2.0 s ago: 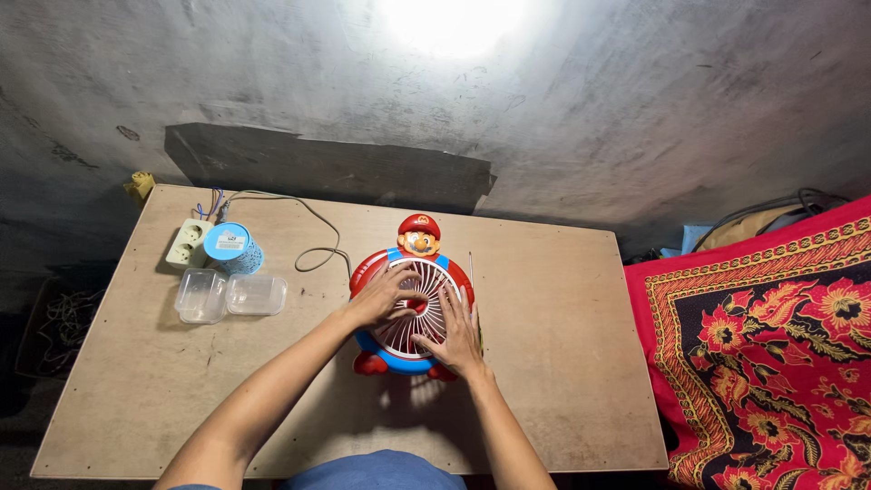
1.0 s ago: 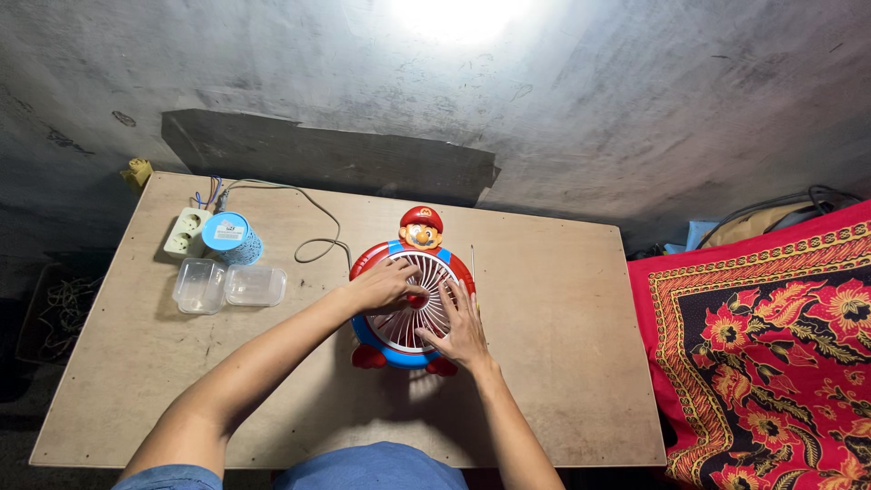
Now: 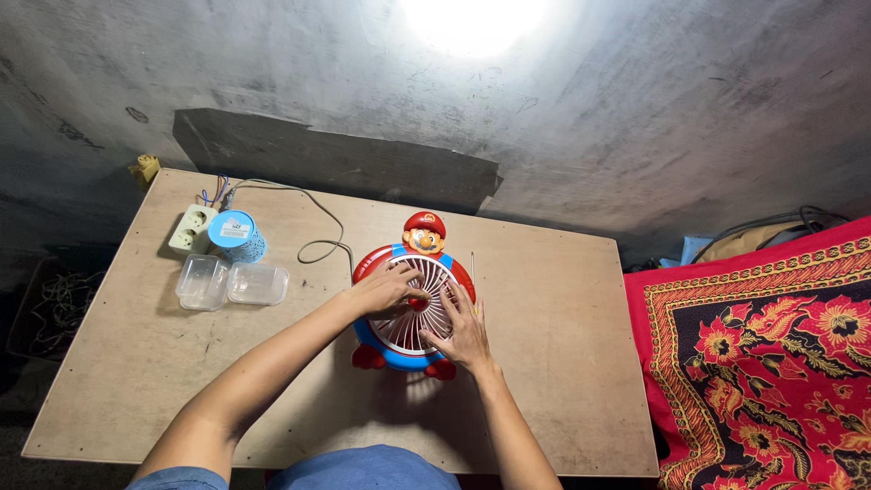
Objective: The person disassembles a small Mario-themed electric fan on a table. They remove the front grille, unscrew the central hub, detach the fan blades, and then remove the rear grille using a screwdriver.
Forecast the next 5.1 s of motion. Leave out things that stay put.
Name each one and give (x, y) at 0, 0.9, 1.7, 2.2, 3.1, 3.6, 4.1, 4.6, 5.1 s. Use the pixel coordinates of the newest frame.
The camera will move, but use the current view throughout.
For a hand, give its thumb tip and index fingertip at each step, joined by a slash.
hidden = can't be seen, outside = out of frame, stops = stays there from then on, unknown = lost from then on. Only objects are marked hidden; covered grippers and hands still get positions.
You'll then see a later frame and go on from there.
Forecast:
left hand: (409, 308)/(430, 298) (418, 314)/(438, 286) (432, 308)/(413, 288) (411, 299)/(434, 294) (417, 306)/(436, 296) (429, 303)/(417, 284) (413, 298)/(436, 288) (427, 307)/(421, 281) (417, 288)/(440, 278)

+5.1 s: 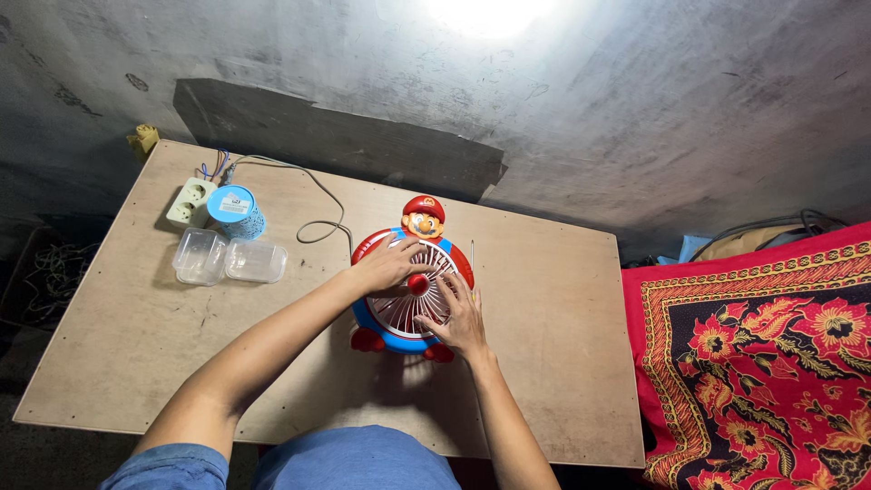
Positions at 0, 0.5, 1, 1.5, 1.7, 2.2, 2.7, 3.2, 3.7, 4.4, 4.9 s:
left hand: (415, 276)/(438, 267) (424, 296)/(418, 269) (409, 290)/(438, 273) (422, 296)/(423, 266) (428, 296)/(419, 270) (413, 278)/(430, 282) (428, 293)/(418, 273) (410, 290)/(438, 280) (430, 294)/(416, 273) (412, 294)/(433, 281) (428, 299)/(413, 266)

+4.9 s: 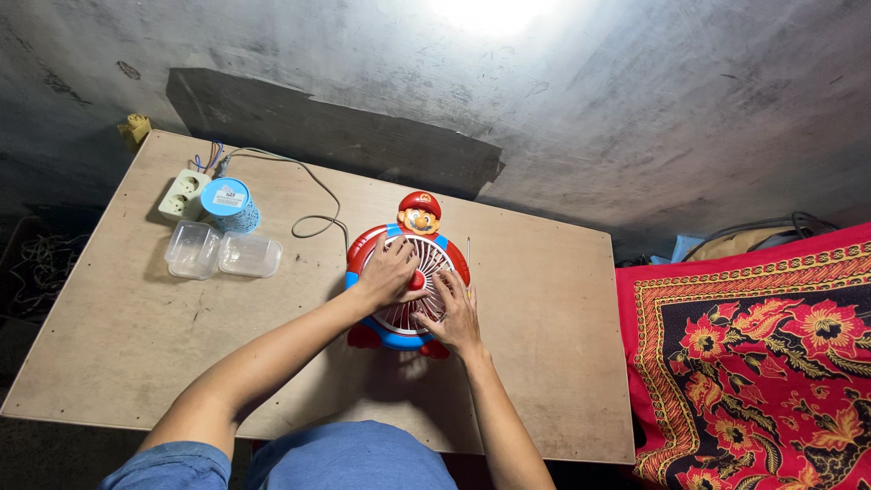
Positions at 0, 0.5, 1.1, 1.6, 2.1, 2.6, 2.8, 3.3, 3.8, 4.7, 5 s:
red round hub cap: (416, 279) (413, 282) (418, 274) (359, 260) (250, 282) (233, 302) (207, 310) stops
black and yellow screwdriver: hidden hidden (460, 294) (460, 294) (460, 294) (460, 294) (460, 294) (460, 294) (480, 280) (457, 256) (454, 222)
left hand: (423, 295)/(409, 262) (400, 286)/(429, 279) (417, 286)/(422, 262) (353, 260)/(370, 260) (238, 283)/(234, 270) (218, 296)/(210, 281) (235, 294)/(227, 275) (374, 278)/(368, 246) (431, 274)/(425, 248) (414, 223)/(428, 215) (391, 212)/(400, 206)
right hand: (414, 318)/(434, 274) (412, 318)/(434, 274) (412, 317)/(434, 272) (362, 281)/(377, 242) (272, 299)/(271, 273) (256, 325)/(255, 289) (258, 314)/(264, 274) (423, 272)/(437, 251) (476, 303)/(484, 286) (467, 272)/(465, 250) (495, 246)/(497, 224)

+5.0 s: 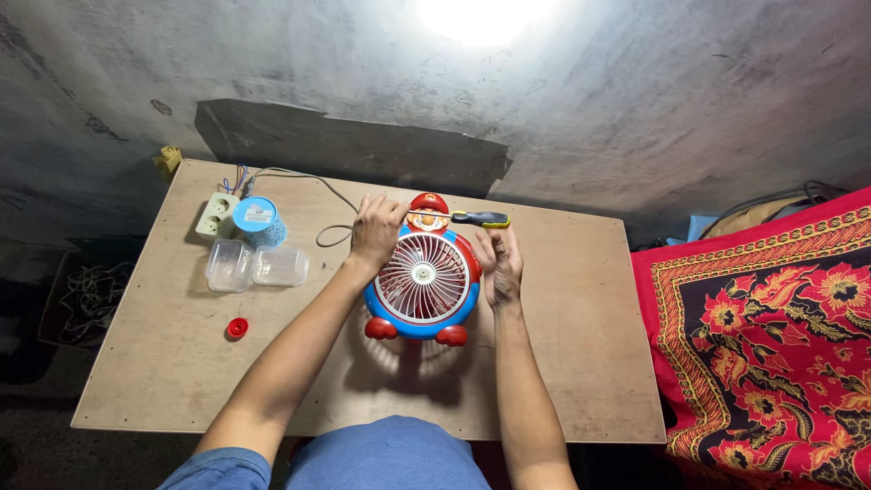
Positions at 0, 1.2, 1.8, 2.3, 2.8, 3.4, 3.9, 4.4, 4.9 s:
black and yellow screwdriver: (457, 216) (447, 230) (437, 229) (425, 229) (433, 239) (427, 239) (428, 241) (418, 240) (420, 238)
left hand: (396, 211)/(405, 205) (419, 277)/(421, 264) (420, 275)/(422, 264) (421, 279)/(423, 268) (419, 276)/(422, 266) (420, 277)/(421, 268) (419, 278)/(421, 269) (418, 284)/(410, 251) (410, 289)/(396, 247)
right hand: (498, 236)/(499, 216) (452, 224)/(460, 210) (439, 229)/(462, 195) (427, 217)/(444, 207) (443, 242)/(460, 243) (436, 235)/(444, 232) (432, 242)/(449, 232) (411, 246)/(442, 231) (431, 240)/(444, 237)

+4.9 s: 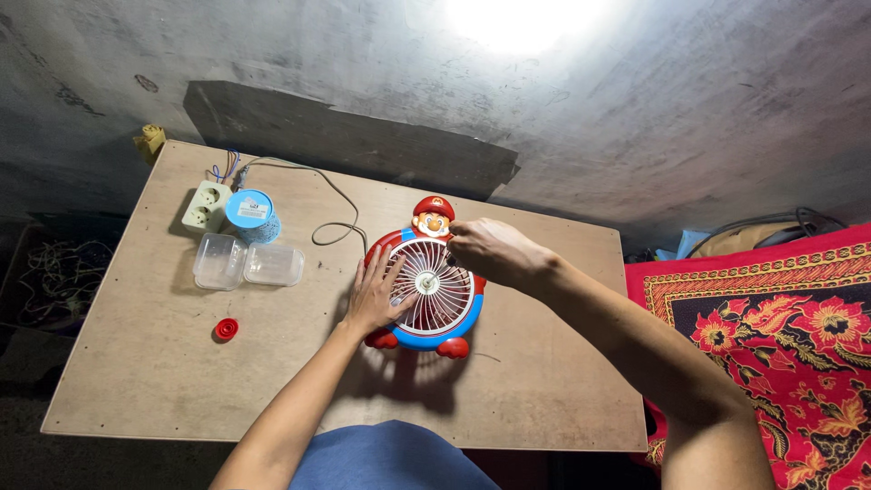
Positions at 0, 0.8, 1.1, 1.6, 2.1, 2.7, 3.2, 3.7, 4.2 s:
left hand: (416, 300)/(402, 256) (416, 301)/(401, 256) (418, 299)/(403, 254) (419, 300)/(403, 255) (426, 294)/(435, 261) (427, 287)/(430, 274) stops
right hand: (452, 260)/(466, 257) (438, 258)/(449, 254) (437, 267)/(445, 225) (446, 270)/(448, 262) (453, 258)/(463, 256) (442, 261)/(457, 242) (461, 268)/(469, 266) (458, 249)/(464, 247) (456, 268)/(466, 238)

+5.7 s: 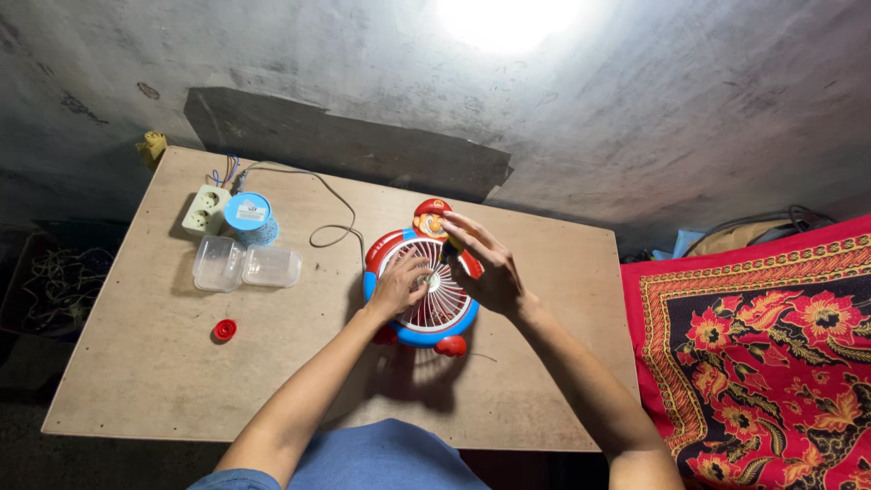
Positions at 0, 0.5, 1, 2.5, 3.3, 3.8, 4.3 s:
black and yellow screwdriver: (450, 255) (451, 252) (452, 252) (456, 253) (455, 255) (455, 252) (469, 250)
right hand: (453, 260)/(446, 225) (466, 250)/(458, 220) (464, 242)/(465, 217) (456, 247)/(469, 227) (468, 242)/(477, 222) (468, 241)/(480, 217) (491, 232)/(503, 209)

